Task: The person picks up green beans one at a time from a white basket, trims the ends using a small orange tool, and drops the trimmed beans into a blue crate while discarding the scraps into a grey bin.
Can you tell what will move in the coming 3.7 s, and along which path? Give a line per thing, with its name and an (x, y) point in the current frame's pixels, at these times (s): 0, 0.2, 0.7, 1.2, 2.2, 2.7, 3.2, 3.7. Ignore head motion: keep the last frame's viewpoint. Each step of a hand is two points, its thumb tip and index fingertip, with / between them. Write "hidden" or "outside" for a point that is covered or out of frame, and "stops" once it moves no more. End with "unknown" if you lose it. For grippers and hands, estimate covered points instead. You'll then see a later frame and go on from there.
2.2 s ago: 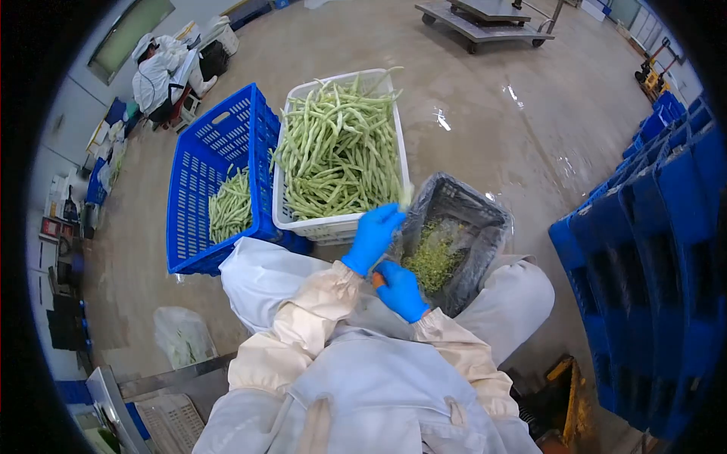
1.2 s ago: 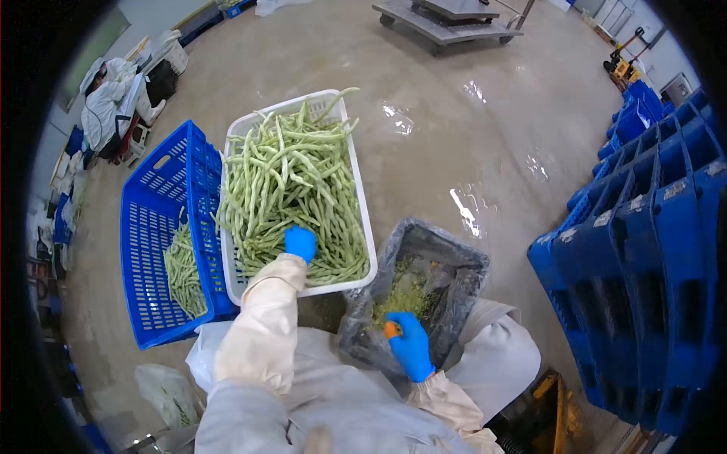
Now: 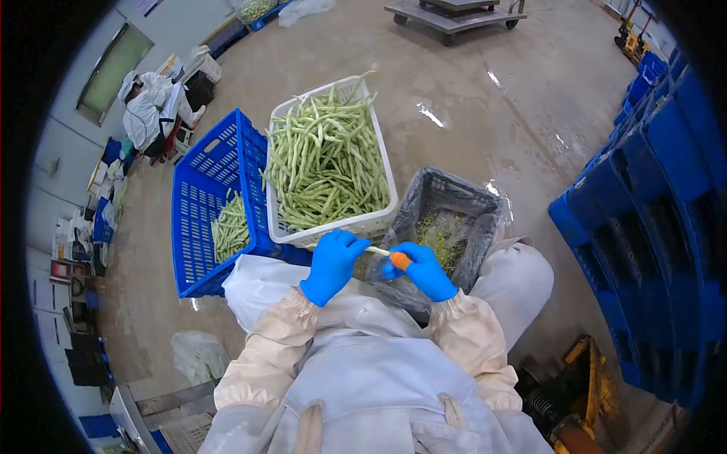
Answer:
small orange trimming tool: (399, 260) (407, 254) (394, 258) (376, 275) (409, 236) (400, 239) (398, 257) (395, 266)
green bean: (373, 249) (379, 244) (349, 219) (363, 240) hidden hidden hidden hidden
green bean: hidden hidden hidden hidden hidden (342, 216) (349, 239) (346, 251)
left hand: (359, 252)/(366, 244) (375, 251)/(381, 243) (326, 202)/(334, 194) (358, 226)/(367, 220) (337, 194)/(335, 197) (312, 221)/(313, 214) (318, 250)/(320, 238) (323, 250)/(325, 240)
right hand: (394, 257)/(387, 258) (399, 251)/(392, 254) (394, 250)/(396, 240) (381, 266)/(377, 255) (408, 233)/(413, 227) (403, 232)/(405, 223) (393, 253)/(388, 245) (389, 263)/(385, 266)

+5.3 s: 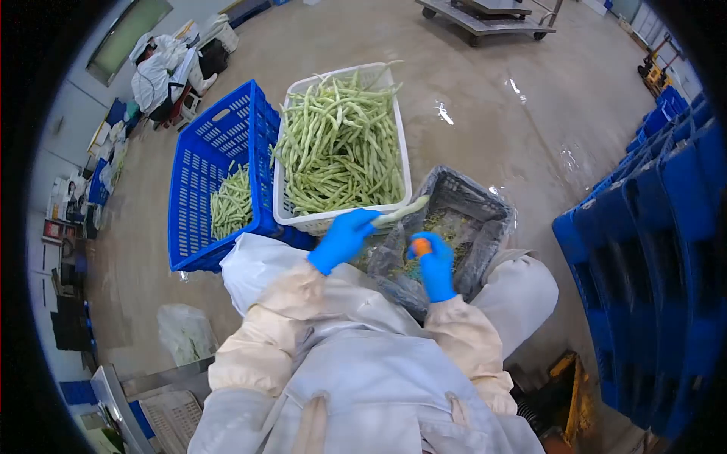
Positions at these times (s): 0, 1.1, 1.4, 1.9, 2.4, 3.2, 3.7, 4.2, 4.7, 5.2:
small orange trimming tool: (420, 246) (424, 247) (432, 234) (419, 254) (421, 252) (404, 259) (378, 275) (439, 239) (415, 242) (398, 257)
green bean: hidden (353, 181) (397, 231) (385, 240) (378, 253) (370, 208) (400, 206) hidden hidden hidden
long pale green bean: hidden hidden hidden hidden hidden hidden hidden (306, 135) (312, 146) (356, 191)
left hand: (364, 223)/(371, 210) (354, 172)/(358, 176) (370, 258)/(380, 257) (369, 247)/(373, 235) (382, 240)/(387, 236) (363, 191)/(369, 179) (389, 221)/(390, 212) (261, 162)/(255, 159) (318, 162)/(315, 168) (372, 215)/(374, 217)
right hand: (417, 245)/(413, 241) (422, 239)/(419, 234) (430, 224)/(428, 215) (416, 249)/(408, 240) (421, 244)/(412, 242) (400, 253)/(391, 250) (372, 272)/(375, 265) (439, 240)/(446, 228) (413, 242)/(415, 233) (396, 252)/(395, 242)

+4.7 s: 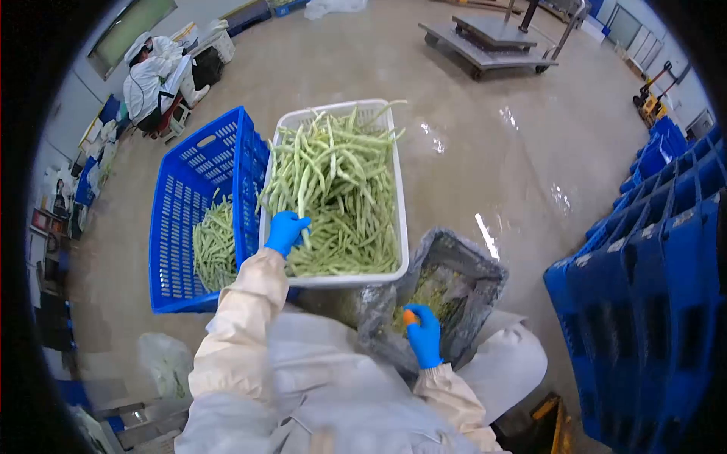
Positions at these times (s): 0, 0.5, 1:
small orange trimming tool: (410, 318) (394, 343) (404, 346)
long pale green bean: (302, 204) (355, 286) (390, 300)
left hand: (308, 221)/(305, 225) (369, 301)/(371, 301) (379, 312)/(381, 312)
right hand: (408, 318)/(411, 308) (393, 339)/(393, 329) (404, 343)/(404, 335)

